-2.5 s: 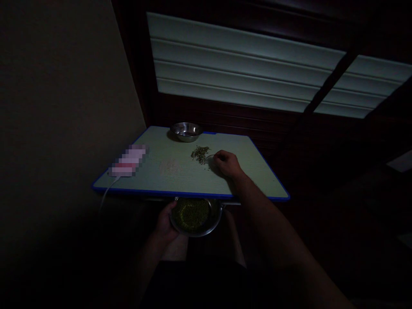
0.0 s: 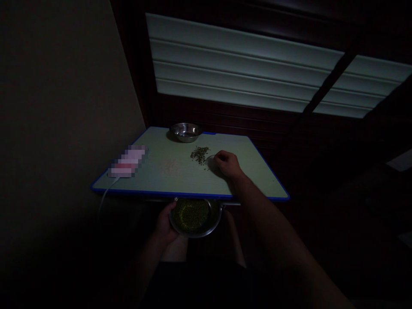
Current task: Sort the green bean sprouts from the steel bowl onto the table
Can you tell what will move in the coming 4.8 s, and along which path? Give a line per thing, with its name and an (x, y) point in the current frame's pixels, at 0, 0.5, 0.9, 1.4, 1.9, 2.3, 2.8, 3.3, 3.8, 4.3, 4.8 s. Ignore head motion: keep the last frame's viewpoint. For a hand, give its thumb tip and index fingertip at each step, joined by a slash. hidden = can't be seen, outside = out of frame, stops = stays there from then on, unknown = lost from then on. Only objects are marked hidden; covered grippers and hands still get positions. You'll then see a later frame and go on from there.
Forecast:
clear plastic scraper: (210, 160) (209, 159) (209, 159) (209, 160) (212, 159) (216, 163) (209, 163) (197, 171) (191, 182) (190, 186) (200, 158)
right hand: (215, 159)/(214, 160) (214, 158)/(213, 160) (214, 159)/(213, 161) (213, 160)/(212, 161) (218, 158)/(216, 160) (222, 162)/(220, 163) (214, 162)/(213, 164) (204, 170)/(205, 172) (198, 183)/(201, 185) (199, 186)/(199, 189) (208, 162)/(211, 164)

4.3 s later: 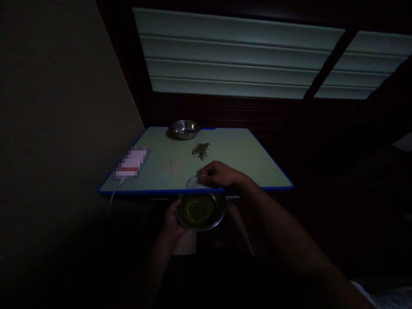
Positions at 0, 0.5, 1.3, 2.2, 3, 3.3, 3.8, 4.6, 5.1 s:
clear plastic scraper: (194, 183) (202, 155) (214, 155) (202, 164) (189, 158) (205, 153) (211, 153) (208, 154) (205, 156)
right hand: (203, 182)/(204, 184) (209, 158)/(213, 159) (220, 158)/(218, 157) (209, 167)/(210, 169) (195, 160)/(195, 163) (209, 153)/(211, 153) (214, 151)/(214, 153) (210, 154)/(212, 156) (209, 155)/(211, 156)

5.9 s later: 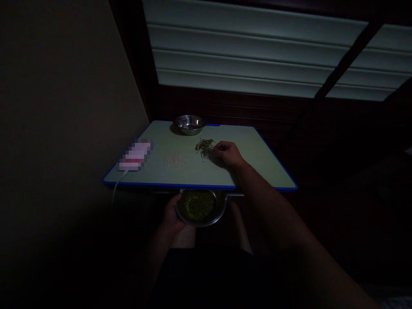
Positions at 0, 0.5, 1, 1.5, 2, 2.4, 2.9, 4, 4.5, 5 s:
clear plastic scraper: (209, 149) (218, 145) (216, 146) (215, 148) (215, 150) (215, 151) (214, 154) (204, 163) (200, 170) (197, 177)
right hand: (214, 151)/(214, 151) (222, 144)/(222, 146) (220, 147)/(219, 147) (220, 148)/(218, 148) (219, 150)/(218, 150) (220, 151)/(218, 151) (220, 152)/(218, 154) (210, 161)/(212, 161) (206, 168)/(210, 169) (203, 175)/(208, 177)

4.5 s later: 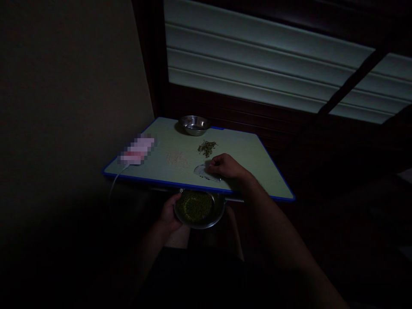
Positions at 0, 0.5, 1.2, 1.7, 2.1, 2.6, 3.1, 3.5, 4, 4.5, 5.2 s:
clear plastic scraper: (202, 171) (198, 178) (204, 157) (221, 147) (218, 151) (213, 156) (214, 159) (204, 154) (198, 152) (212, 151) (211, 151)
right hand: (208, 170)/(212, 171) (205, 177)/(209, 179) (213, 157)/(218, 157) (225, 149)/(226, 151) (222, 153)/(222, 155) (216, 158)/(217, 159) (217, 163)/(218, 163) (207, 162)/(209, 163) (205, 155)/(205, 156) (216, 153)/(217, 153) (215, 154)/(215, 155)

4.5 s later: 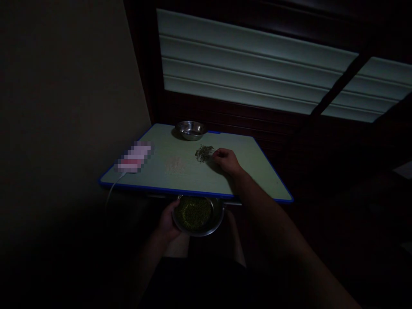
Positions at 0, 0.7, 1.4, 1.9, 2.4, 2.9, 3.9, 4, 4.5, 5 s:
clear plastic scraper: (209, 156) (207, 156) (207, 158) (205, 159) (204, 159) (205, 160) (199, 182) (199, 184) (210, 167) (208, 164)
right hand: (213, 158)/(214, 158) (212, 159)/(212, 160) (213, 160)/(213, 160) (211, 160)/(212, 161) (211, 161)/(212, 161) (211, 162)/(212, 162) (208, 185)/(209, 184) (209, 187)/(209, 186) (213, 170)/(215, 171) (210, 167)/(210, 167)

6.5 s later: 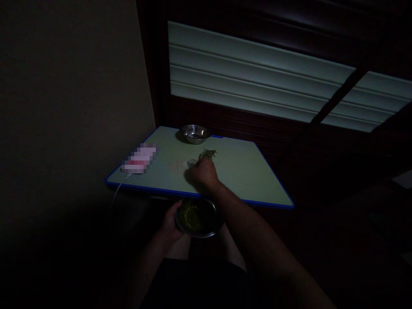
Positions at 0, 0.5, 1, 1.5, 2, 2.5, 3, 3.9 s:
clear plastic scraper: (192, 163) (197, 156) (217, 155) (217, 157) (216, 159) stops
right hand: (191, 170)/(193, 171) (206, 160)/(207, 161) (221, 159)/(221, 159) (221, 160)/(219, 161) (220, 161)/(219, 162) (219, 162)/(217, 163) stops

